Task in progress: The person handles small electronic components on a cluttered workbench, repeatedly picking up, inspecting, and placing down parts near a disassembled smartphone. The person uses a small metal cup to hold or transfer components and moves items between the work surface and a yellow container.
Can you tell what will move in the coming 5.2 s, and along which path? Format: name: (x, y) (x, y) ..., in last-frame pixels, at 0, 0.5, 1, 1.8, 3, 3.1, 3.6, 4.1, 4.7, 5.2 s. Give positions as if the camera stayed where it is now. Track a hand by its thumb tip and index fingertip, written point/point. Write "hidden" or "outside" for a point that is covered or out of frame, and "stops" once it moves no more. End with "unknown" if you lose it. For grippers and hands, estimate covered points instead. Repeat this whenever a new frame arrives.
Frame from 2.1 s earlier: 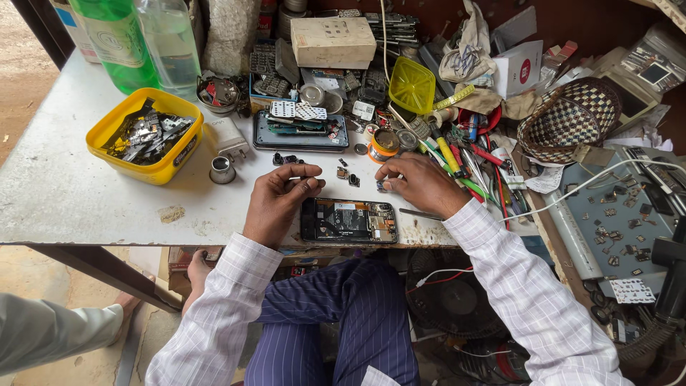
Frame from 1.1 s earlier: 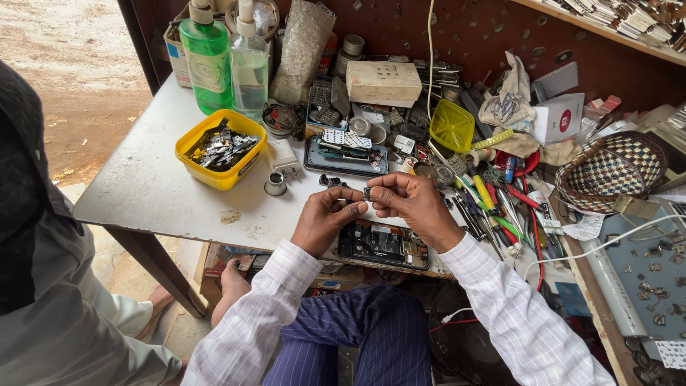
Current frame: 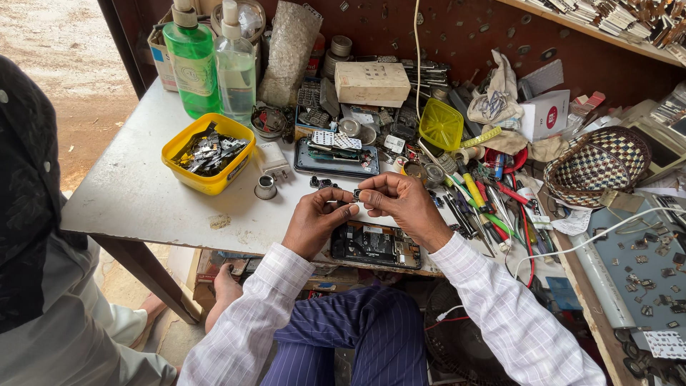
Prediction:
small metal cup-shaped loupe: (266, 187) (266, 187) (266, 187) (266, 187) (375, 196) (371, 201) (362, 215) (361, 214) (363, 215) (351, 190)
right hand: (360, 188)/(353, 183) (357, 188)/(351, 183) (346, 187)/(343, 180) (301, 187)/(295, 158) (373, 215)/(372, 180) (367, 218)/(368, 183) (358, 227)/(361, 201) (357, 227)/(360, 201) (359, 229)/(362, 201) (351, 209)/(348, 172)

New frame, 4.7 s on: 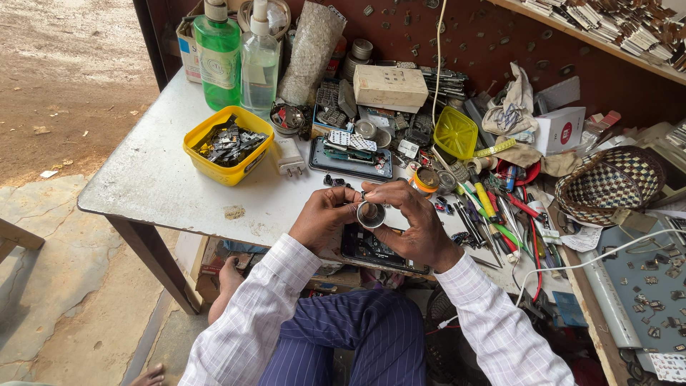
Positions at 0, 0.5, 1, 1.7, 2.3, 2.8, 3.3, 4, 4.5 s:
small metal cup-shaped loupe: (371, 213) (361, 187) (253, 206) stops
small dark camera module: hidden hidden hidden hidden hidden hidden (372, 196) (369, 193) (388, 188)
left hand: (376, 198)/(375, 198) (376, 196)/(379, 193) (383, 196)/(378, 189) (373, 200)/(374, 197) (371, 201)/(373, 184) (371, 198)/(369, 183) (378, 200)/(377, 197) (375, 203)/(376, 189) (372, 196)/(372, 183)
right hand: (366, 227)/(371, 199) (359, 206)/(359, 169) (258, 205)/(261, 196) (376, 190)/(373, 185) (373, 178)/(373, 179) (382, 189)/(382, 185) (377, 190)/(373, 189) (371, 187)/(369, 183) (383, 182)/(382, 177)

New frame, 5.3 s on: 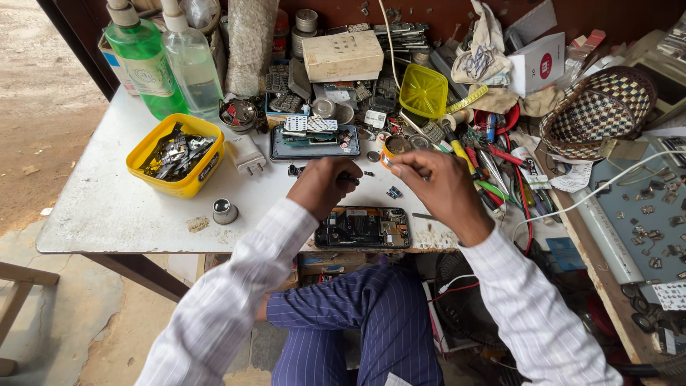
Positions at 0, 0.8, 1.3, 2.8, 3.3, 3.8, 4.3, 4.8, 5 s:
bunch of small black components: (346, 180) (373, 184) (370, 174) stops
small blue and silver component: (393, 193) (393, 193) (393, 193) (393, 193) (393, 193) (402, 178) (412, 163) (407, 153) (405, 153)
left hand: (359, 180)/(367, 168) (375, 192)/(389, 173) (327, 133)/(332, 136) (337, 132)/(335, 126) (387, 173)/(394, 163) (402, 181)/(406, 182) (421, 164)/(417, 159) (416, 157)/(418, 140) (411, 157)/(417, 139)
right hand: (391, 167)/(390, 158) (413, 359)/(409, 356) (403, 329)/(405, 323) (404, 329)/(402, 327) (405, 336)/(401, 331) (410, 331)/(406, 328) (406, 330)/(404, 326) (402, 324)/(401, 320) (402, 320)/(402, 320)

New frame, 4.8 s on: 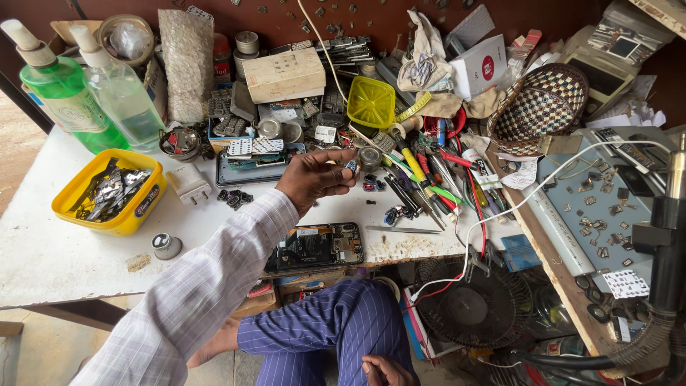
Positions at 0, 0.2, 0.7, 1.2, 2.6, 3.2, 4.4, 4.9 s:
disassembled black smartphone: (313, 247) (313, 247) (313, 247) (313, 247) (313, 247) (313, 247) (317, 262) (321, 286)
left hand: (347, 173)/(351, 155) (343, 173)/(349, 154) (340, 175)/(346, 157) (337, 197)/(349, 186) (362, 183)/(366, 180) (401, 204)/(422, 189) (310, 308)/(311, 243) (324, 333)/(339, 292)
right hand: (359, 347)/(359, 342) (356, 343)/(357, 342) (355, 341)/(357, 341) (358, 357)/(357, 351) (370, 362)/(367, 356) (372, 359)/(370, 356) (368, 371)/(393, 332) (379, 364)/(386, 359)

